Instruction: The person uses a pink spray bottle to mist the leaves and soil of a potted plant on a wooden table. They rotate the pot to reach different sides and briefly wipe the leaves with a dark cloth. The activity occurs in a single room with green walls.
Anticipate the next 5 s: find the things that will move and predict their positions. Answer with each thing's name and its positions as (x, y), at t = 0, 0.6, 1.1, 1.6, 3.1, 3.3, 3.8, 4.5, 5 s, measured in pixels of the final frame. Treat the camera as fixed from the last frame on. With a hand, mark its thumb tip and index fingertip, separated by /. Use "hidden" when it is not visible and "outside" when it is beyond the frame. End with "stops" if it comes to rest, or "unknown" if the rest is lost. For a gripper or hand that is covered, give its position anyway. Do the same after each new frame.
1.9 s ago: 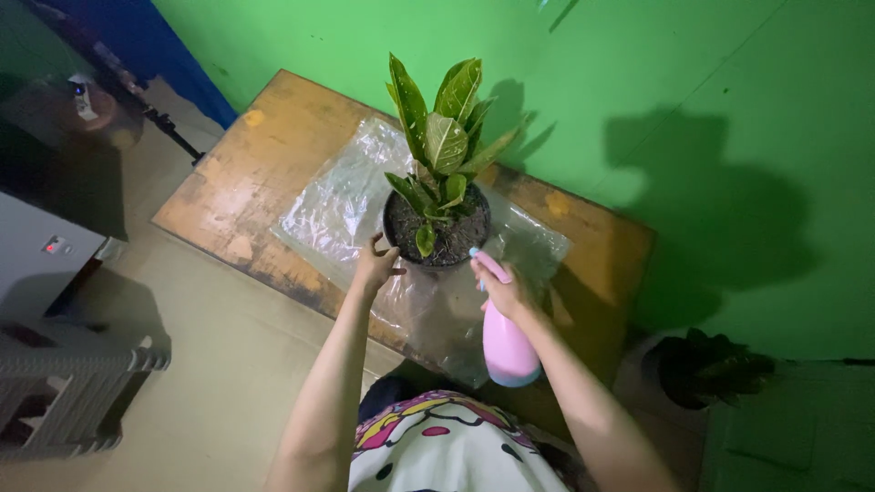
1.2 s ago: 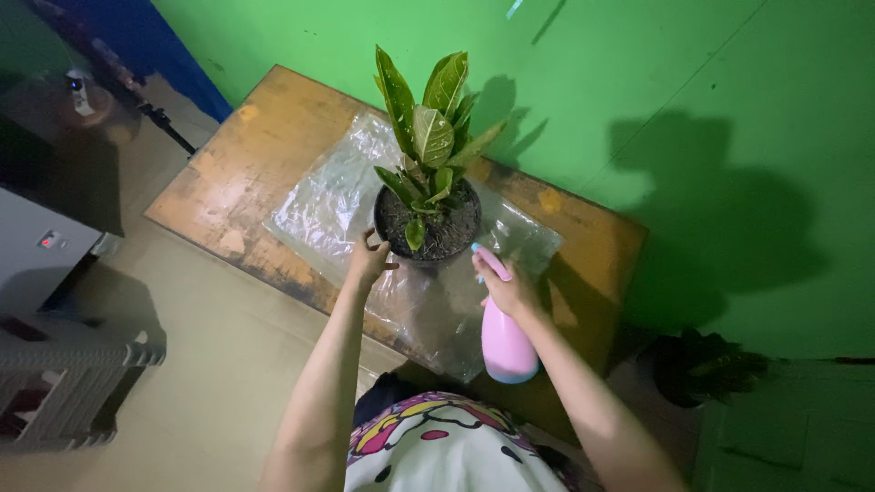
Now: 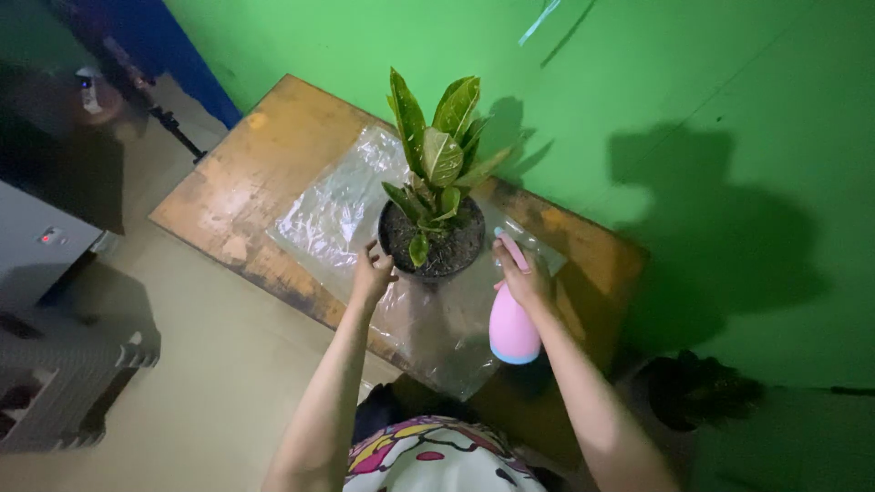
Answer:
pink spray bottle: (514, 313) (514, 332) (517, 328) (512, 329) (488, 357) (488, 352) (490, 352) (489, 340) (493, 338)
right hand: (499, 245)/(496, 244) (487, 259)/(482, 262) (490, 257)/(486, 259) (493, 264)/(488, 268) (485, 279)/(480, 295) (491, 277)/(486, 290) (487, 276)/(483, 288) (490, 269)/(486, 276) (485, 258)/(480, 266)

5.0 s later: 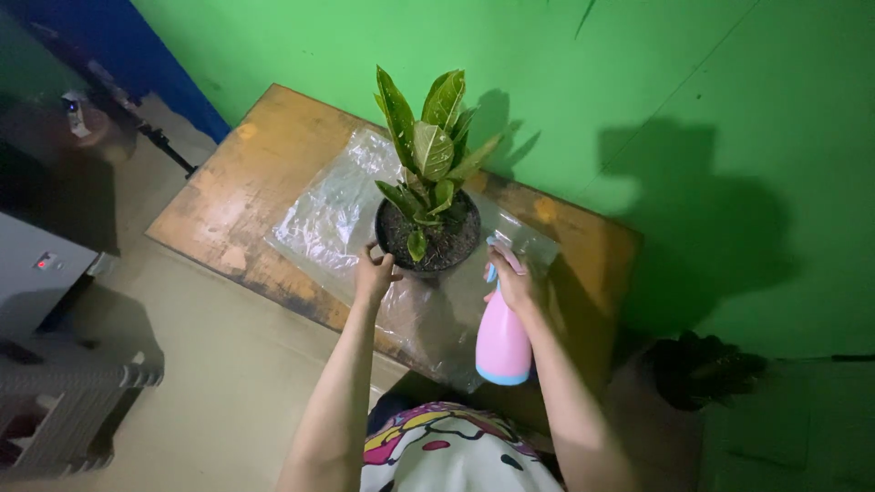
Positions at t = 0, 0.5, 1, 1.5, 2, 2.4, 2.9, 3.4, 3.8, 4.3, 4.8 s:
pink spray bottle: (503, 328) (509, 340) (510, 340) (510, 345) (509, 351) (508, 350) (508, 359) (507, 364) (498, 366) (490, 366) (490, 357)
right hand: (490, 250)/(486, 258) (491, 257)/(489, 261) (499, 256)/(496, 267) (495, 260)/(493, 277) (495, 266)/(493, 288) (494, 263)/(492, 285) (489, 270)/(487, 293) (487, 276)/(485, 297) (482, 293)/(479, 305) (475, 298)/(470, 309) (472, 290)/(469, 297)

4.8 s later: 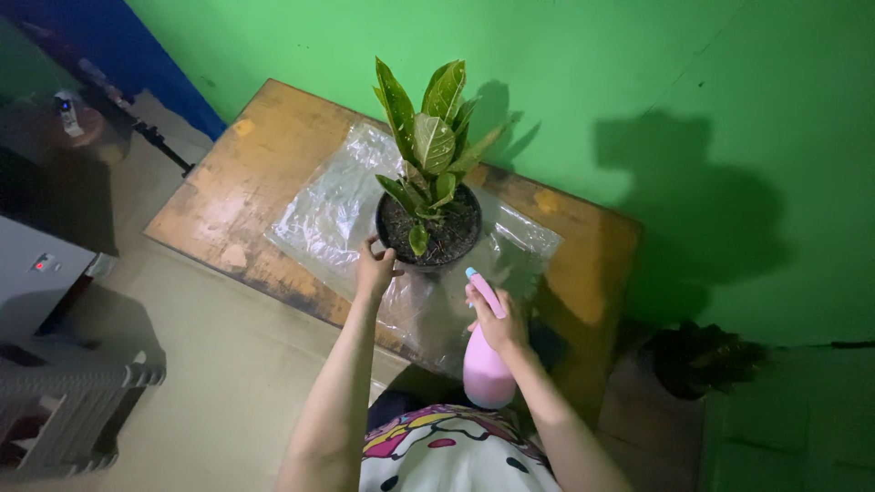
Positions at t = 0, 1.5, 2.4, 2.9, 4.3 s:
pink spray bottle: (488, 355) (507, 282) (426, 324) (398, 326) (312, 289)
left hand: (391, 249)/(375, 237) (391, 245)/(371, 233) (382, 206)/(381, 186) (378, 195)/(377, 177) (393, 193)/(404, 167)
right hand: (469, 288)/(467, 295) (500, 273)/(514, 267) (457, 273)/(464, 279) (434, 272)/(439, 279) (364, 258)/(361, 265)

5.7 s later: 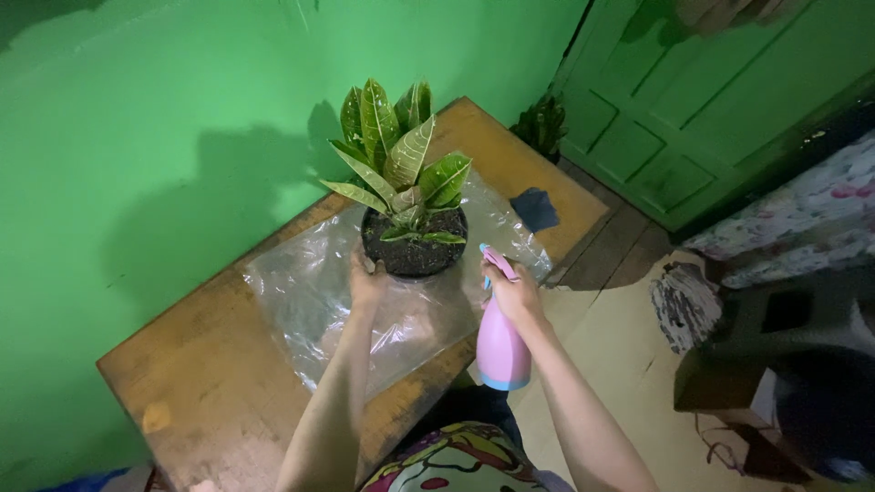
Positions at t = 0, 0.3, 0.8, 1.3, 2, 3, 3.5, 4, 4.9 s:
pink spray bottle: (502, 335) (504, 330) (505, 335) (500, 333) (496, 329) (530, 231) (524, 219) (535, 227) (544, 206)
left hand: (380, 259)/(360, 238) (381, 259)/(360, 238) (382, 258)/(361, 236) (385, 262)/(364, 239) (386, 252)/(368, 236) (389, 273)/(366, 276) (413, 270)/(393, 275) (409, 279)/(393, 283) (416, 272)/(397, 280)
right hand: (481, 265)/(480, 271) (482, 263)/(480, 270) (483, 268)/(482, 281) (473, 267)/(473, 277) (468, 265)/(466, 277) (508, 191)/(510, 207) (514, 208)/(531, 207) (525, 212)/(541, 217) (496, 170)/(494, 150)

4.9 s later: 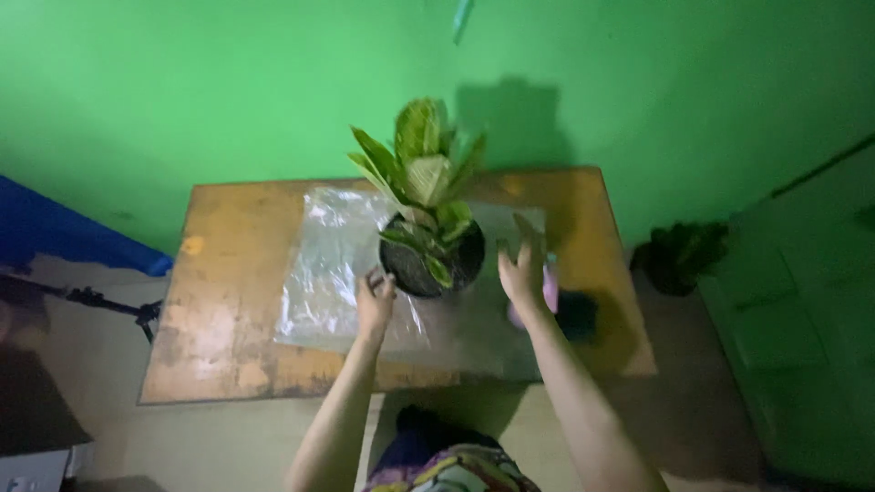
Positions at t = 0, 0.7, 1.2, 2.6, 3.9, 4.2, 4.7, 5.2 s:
pink spray bottle: (543, 294) (543, 294) (543, 294) (543, 294) (543, 294) (555, 312) (540, 315) (481, 345)
leafy plant in a black pot: (431, 225) (427, 229) (426, 233) (406, 223) (410, 233) stops
left hand: (390, 272)/(374, 267) (393, 284)/(389, 288) (405, 285)/(408, 291) (353, 214)/(356, 199) (458, 334)/(453, 326) (509, 333)/(506, 324) (505, 322)/(497, 316) (378, 294)/(374, 287)
right hand: (496, 237)/(515, 220) (437, 195)/(435, 189) (459, 227)/(457, 225) (455, 262)/(465, 267) (527, 341)/(540, 331) (538, 329)/(575, 279) (526, 301)/(528, 280) (431, 307)/(429, 305)

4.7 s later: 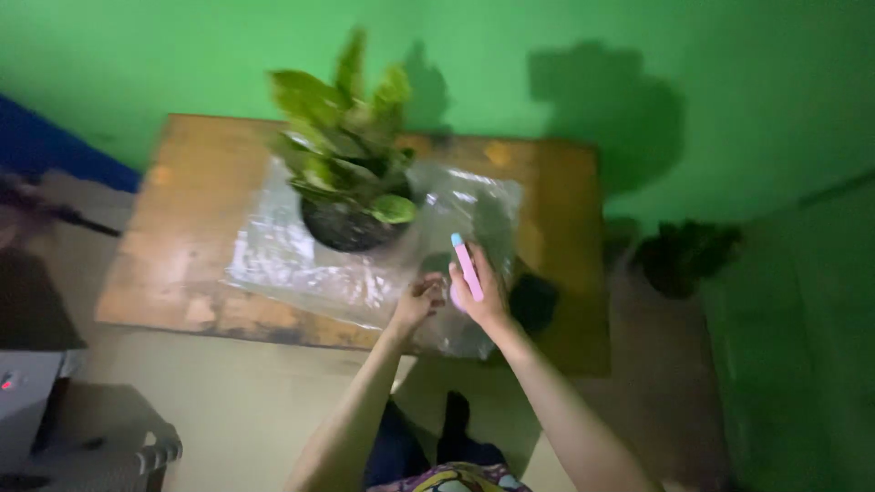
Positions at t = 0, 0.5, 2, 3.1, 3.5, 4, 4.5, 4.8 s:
pink spray bottle: (466, 280) (396, 302) (395, 309) (380, 306) (380, 307) (376, 301) (381, 297) (400, 314)
left hand: (439, 285)/(435, 278) (314, 238)/(314, 230) (326, 232)/(299, 205) (321, 229)/(295, 203) stops
right hand: (451, 262)/(458, 241) (344, 253)/(347, 252) (366, 251)/(368, 254) (348, 248)/(349, 252) (345, 249)/(348, 252) (342, 240)/(344, 242) (354, 241)/(354, 244) (363, 255)/(364, 260)

